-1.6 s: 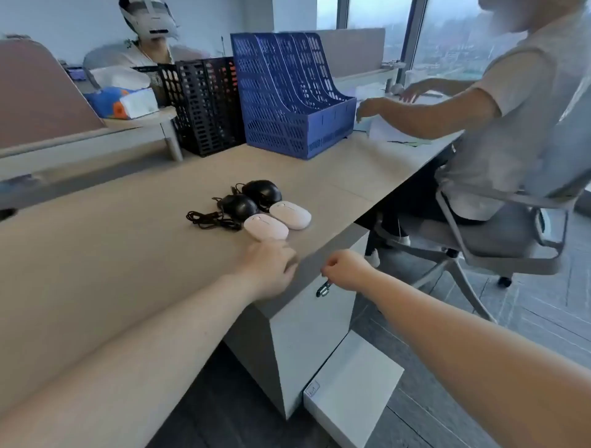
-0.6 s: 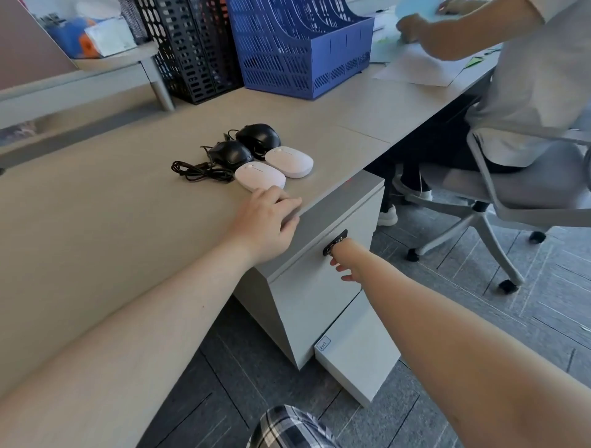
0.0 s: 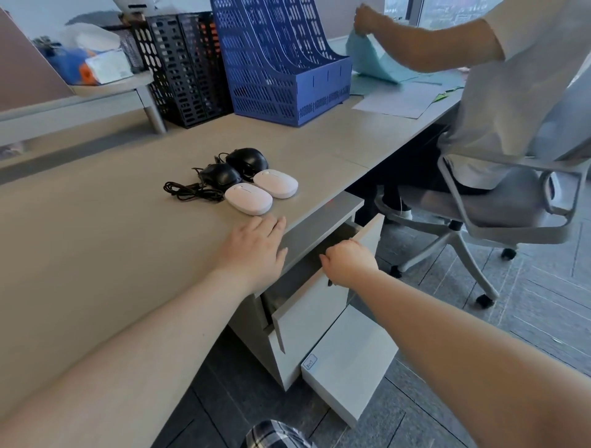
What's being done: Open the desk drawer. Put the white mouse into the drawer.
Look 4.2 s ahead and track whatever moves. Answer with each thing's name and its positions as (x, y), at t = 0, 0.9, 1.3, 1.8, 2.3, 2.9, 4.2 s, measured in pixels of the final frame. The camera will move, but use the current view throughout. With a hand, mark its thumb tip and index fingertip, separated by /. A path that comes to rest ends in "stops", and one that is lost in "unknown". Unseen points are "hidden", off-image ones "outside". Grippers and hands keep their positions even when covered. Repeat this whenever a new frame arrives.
desk drawer: (328, 286) (373, 321) stops
white mouse: (248, 199) (248, 199) (253, 196) (258, 196) (304, 211) (336, 280) (317, 292)
white mouse: (275, 183) (275, 183) (275, 183) (275, 179) (334, 192) (348, 255) (338, 280)
left hand: (285, 246)/(282, 214) (285, 233)/(269, 235) (275, 208)/(241, 191) (282, 204)/(243, 180) (312, 208)/(288, 173) (350, 290)/(321, 254) (320, 244)/(320, 245)
right hand: (323, 251)/(333, 270) (373, 250)/(380, 265) (305, 189)/(313, 179) (270, 184)/(280, 163) (332, 201)/(339, 175) (350, 263)/(352, 247) (340, 207)/(341, 223)

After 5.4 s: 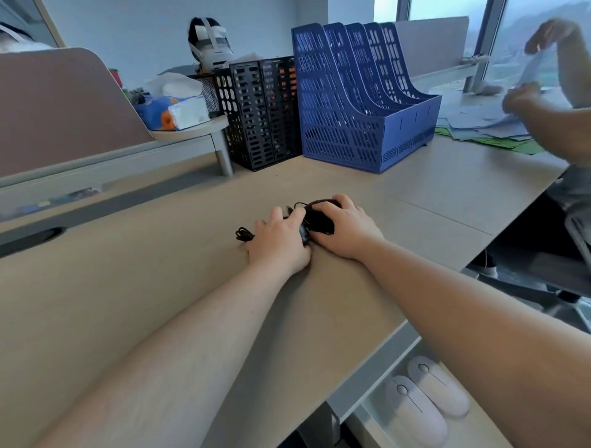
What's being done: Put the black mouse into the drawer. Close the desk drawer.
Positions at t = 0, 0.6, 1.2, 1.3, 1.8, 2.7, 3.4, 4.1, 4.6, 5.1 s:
desk drawer: (457, 420) (457, 420) (457, 420) (457, 420) (457, 420) (457, 420) (457, 420) (457, 420) outside (426, 385)
black wired mouse: (294, 230) (314, 273) outside outside outside outside outside outside stops
black wired mouse: (322, 216) (363, 232) (577, 383) (581, 407) (521, 432) (507, 446) (514, 443) outside stops
left hand: (302, 242)/(301, 217) (296, 275)/(312, 266) (524, 444)/(527, 399) outside/(534, 420) outside/(475, 429) outside/(473, 436) outside/(460, 429) outside (487, 434)/(476, 412) (414, 298)/(404, 256)
right hand: (310, 231)/(312, 204) (368, 247)/(363, 208) (578, 403)/(545, 338) (586, 430)/(549, 361) (528, 446)/(512, 413) outside/(482, 403) outside/(490, 409) outside/(555, 427) outside (477, 363)/(485, 349)

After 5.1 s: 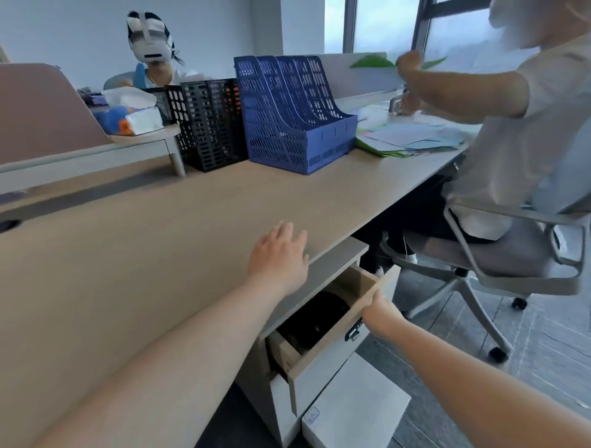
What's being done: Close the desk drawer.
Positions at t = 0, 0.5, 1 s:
desk drawer: (340, 333) (318, 317) (312, 311)
left hand: (305, 250)/(302, 226) (268, 246)/(256, 231) (271, 246)/(259, 231)
right hand: (350, 294)/(361, 289) (342, 310)/(342, 296) (327, 311)/(337, 285)

